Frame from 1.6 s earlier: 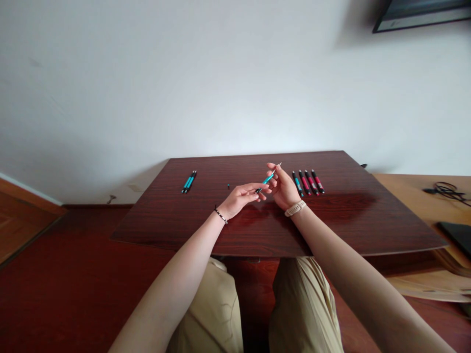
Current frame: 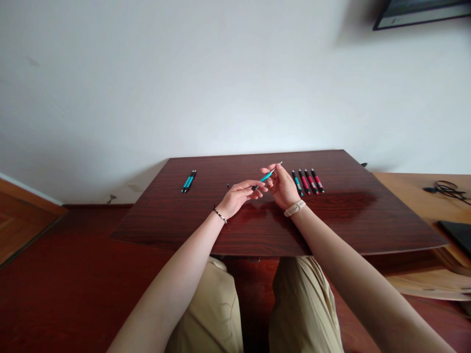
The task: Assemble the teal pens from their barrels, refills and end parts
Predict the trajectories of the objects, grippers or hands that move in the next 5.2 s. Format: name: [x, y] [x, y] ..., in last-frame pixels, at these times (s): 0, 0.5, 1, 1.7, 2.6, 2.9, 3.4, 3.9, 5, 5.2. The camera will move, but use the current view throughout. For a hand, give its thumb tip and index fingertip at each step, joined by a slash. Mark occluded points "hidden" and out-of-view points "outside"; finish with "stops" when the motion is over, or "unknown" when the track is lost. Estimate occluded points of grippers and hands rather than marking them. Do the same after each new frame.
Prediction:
teal pen barrel with refill: [266, 177] [264, 178] [267, 177] [261, 185] [263, 183] [267, 176] stops
small dark pen tip: [228, 186] [228, 186] [228, 186] hidden hidden [249, 185] [252, 184] stops
left hand: [254, 191]/[263, 186] [256, 190]/[259, 188] [254, 191]/[263, 182] [226, 184]/[230, 179] [234, 185]/[236, 185] [249, 185]/[247, 185] [253, 184]/[251, 185] [252, 182]/[251, 184] [253, 182]/[252, 190] [253, 183]/[252, 188]
right hand: [278, 164]/[272, 170] [275, 167]/[267, 170] [277, 164]/[271, 167] [264, 175]/[256, 179] [268, 172]/[263, 179] [281, 165]/[275, 171] stops

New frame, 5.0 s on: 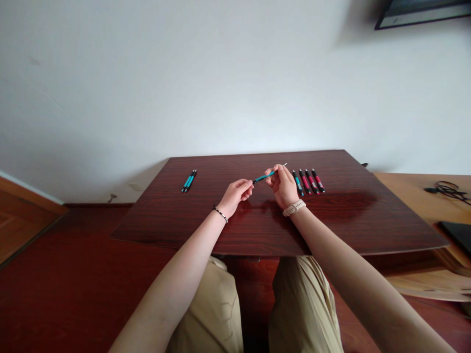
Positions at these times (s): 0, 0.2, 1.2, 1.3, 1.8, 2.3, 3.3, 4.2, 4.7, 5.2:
teal pen barrel with refill: [266, 176] [267, 175] [266, 175] [266, 175] [266, 176] [266, 176] [266, 176] [266, 175] [265, 173] [251, 176]
left hand: [253, 182]/[252, 189] [253, 183]/[252, 188] [252, 181]/[253, 190] [252, 181]/[253, 190] [252, 182]/[251, 190] [254, 185]/[251, 186] [254, 183]/[251, 188] [251, 183]/[250, 186] [254, 183]/[253, 183] [243, 179]/[242, 179]
right hand: [280, 165]/[276, 172] [280, 165]/[277, 171] [280, 165]/[276, 171] [279, 165]/[275, 172] [279, 165]/[275, 172] [280, 165]/[276, 171] [280, 165]/[276, 172] [280, 164]/[276, 170] [277, 165]/[271, 169] [266, 171]/[259, 170]

